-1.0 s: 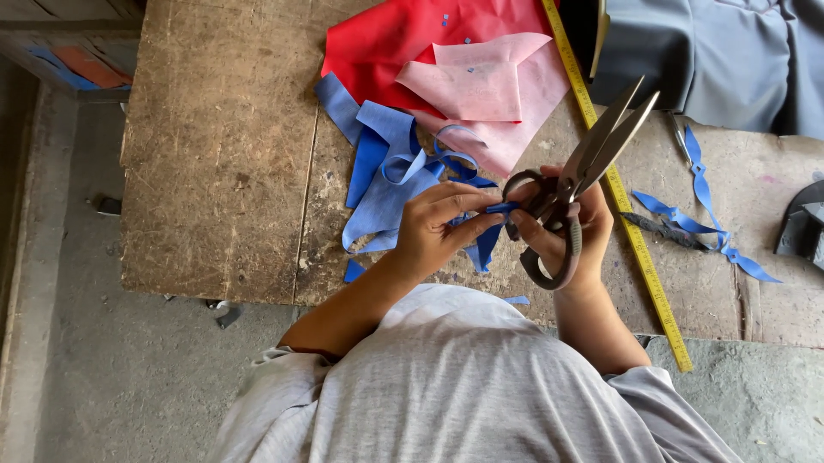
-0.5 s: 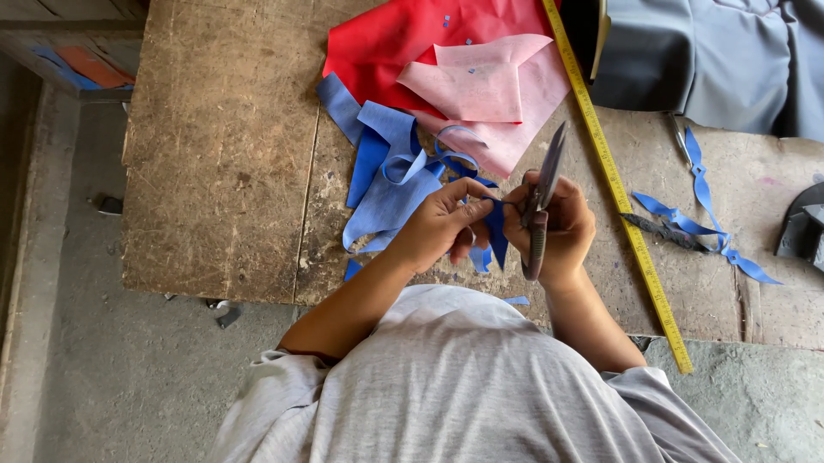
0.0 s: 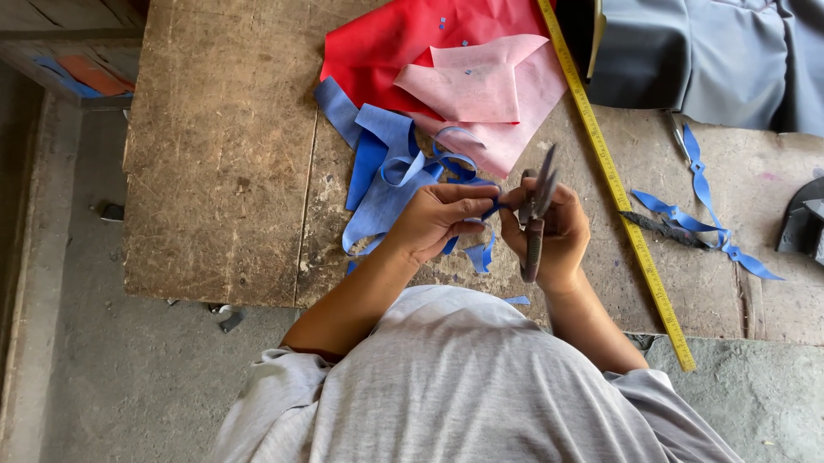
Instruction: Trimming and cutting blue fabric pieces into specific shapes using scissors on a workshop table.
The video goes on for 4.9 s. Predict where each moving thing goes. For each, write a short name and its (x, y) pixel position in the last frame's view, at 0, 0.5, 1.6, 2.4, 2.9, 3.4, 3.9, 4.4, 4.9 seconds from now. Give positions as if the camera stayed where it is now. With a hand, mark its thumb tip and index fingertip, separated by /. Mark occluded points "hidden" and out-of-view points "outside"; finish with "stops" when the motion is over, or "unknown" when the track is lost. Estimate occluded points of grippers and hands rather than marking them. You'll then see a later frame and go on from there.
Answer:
large metal scissors: (537, 215) (474, 231) (505, 213) (526, 211) (553, 165) (547, 186) (538, 188) (531, 193) (521, 210)
dark blue leaf-shaped fabric piece: (487, 206) (449, 163) (483, 190) (410, 117) (493, 163) (479, 182) (476, 200) (473, 207) (473, 209)
left hand: (485, 202)/(492, 190) (466, 187)/(458, 167) (489, 200)/(478, 191) (433, 178)/(421, 144) (468, 224)/(491, 186) (479, 208)/(483, 178) (479, 214)/(478, 186) (482, 214)/(482, 199) (465, 200)/(473, 206)
right hand: (499, 209)/(522, 182) (464, 251)/(453, 227) (504, 228)/(482, 212) (491, 220)/(509, 191) (492, 184)/(538, 144) (490, 203)/(532, 160) (480, 215)/(515, 163) (483, 209)/(508, 169) (485, 215)/(502, 178)

